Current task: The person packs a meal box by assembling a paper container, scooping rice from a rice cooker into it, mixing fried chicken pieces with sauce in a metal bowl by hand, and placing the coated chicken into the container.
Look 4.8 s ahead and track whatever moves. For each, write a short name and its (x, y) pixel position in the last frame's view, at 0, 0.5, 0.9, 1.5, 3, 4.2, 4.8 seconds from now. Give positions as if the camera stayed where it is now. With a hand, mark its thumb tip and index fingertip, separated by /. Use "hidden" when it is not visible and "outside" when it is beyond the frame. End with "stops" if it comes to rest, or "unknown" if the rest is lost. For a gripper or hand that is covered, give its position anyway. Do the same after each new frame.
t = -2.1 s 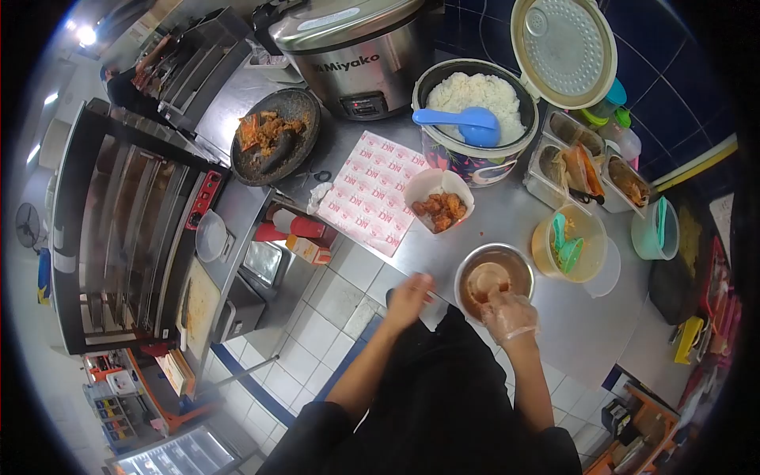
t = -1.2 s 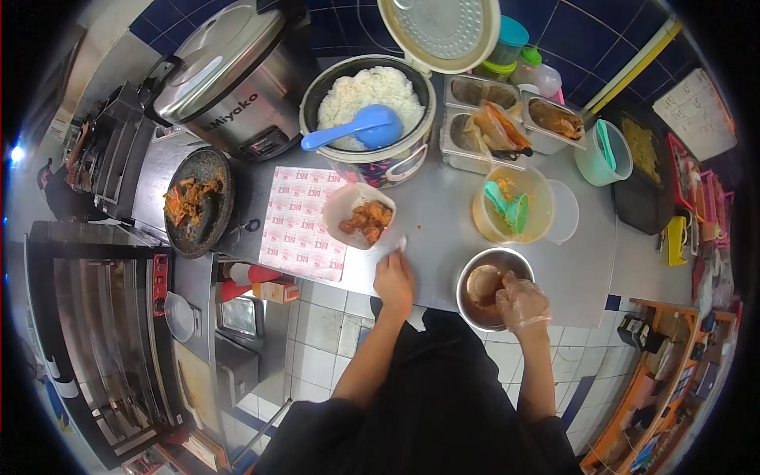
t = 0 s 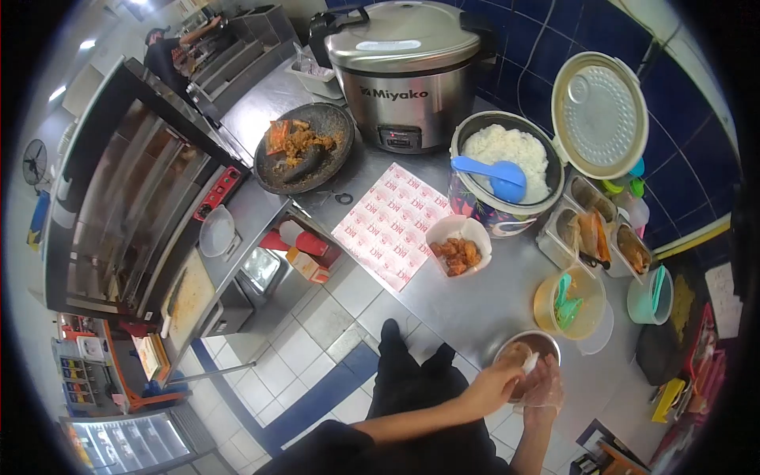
metal mixing bowl: (527, 361) (527, 361) (527, 361) (527, 361) (401, 342) (255, 124) (236, 121)
crumpled white tissue: (530, 362) (533, 370) (540, 348) (534, 335) (366, 324) (190, 231) (226, 214)
clear plastic glove: (543, 382) (523, 366) (534, 367) (538, 380) (391, 340) (244, 124) (234, 125)
left hand: (517, 379)/(522, 374) (517, 401)/(523, 385) (529, 370)/(531, 359) (524, 355)/(524, 350) (366, 350)/(367, 338) (185, 226)/(182, 226) (211, 207)/(211, 203)
right hand: (557, 364)/(552, 355) (546, 365)/(539, 360) (538, 365)/(530, 353) (565, 402)/(548, 386) (436, 360)/(441, 363) (263, 116)/(267, 116) (216, 203)/(221, 202)

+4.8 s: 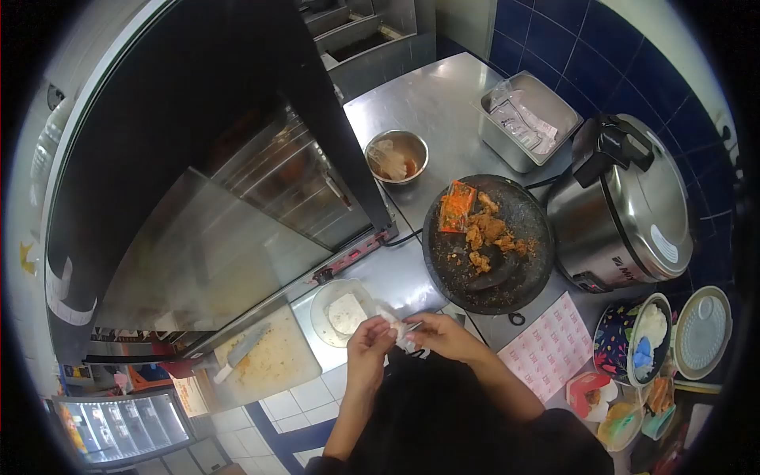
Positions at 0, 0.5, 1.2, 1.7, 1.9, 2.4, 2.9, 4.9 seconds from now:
crumpled white tissue: (400, 332) (437, 224) (502, 182) (518, 213) stops
dark stone pestle: (487, 280) (487, 280) (487, 280) (497, 271) (490, 267) (470, 253) (463, 254) (500, 277)
left hand: (391, 332)/(384, 319) (367, 343)/(359, 332) (343, 381)/(342, 375) (381, 344)/(380, 339) (376, 358)/(376, 352) (357, 375)/(358, 368) (356, 375)/(357, 367) (410, 462)/(399, 432)
right hand: (409, 337)/(404, 323) (452, 246)/(450, 236) (515, 189)/(518, 185) (488, 260)/(495, 255) (479, 264)/(483, 250) (466, 250)/(466, 245) (458, 253)/(456, 244) (530, 473)/(534, 466)

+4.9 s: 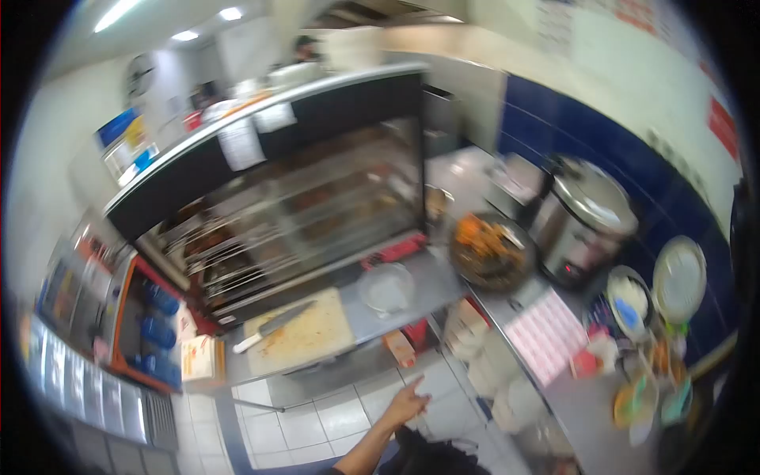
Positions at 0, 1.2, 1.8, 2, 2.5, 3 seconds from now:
paper meal box with chicken: (593, 356) (609, 351) (606, 380) (616, 390) outside hidden
left hand: (438, 400)/(427, 372) (600, 378)/(582, 341) (594, 397)/(597, 367) (610, 411)/(615, 388) outside/(643, 464) unknown
right hand: (552, 470)/(554, 467) (579, 439)/(594, 429) (594, 404)/(610, 390) (595, 413)/(616, 397) unknown

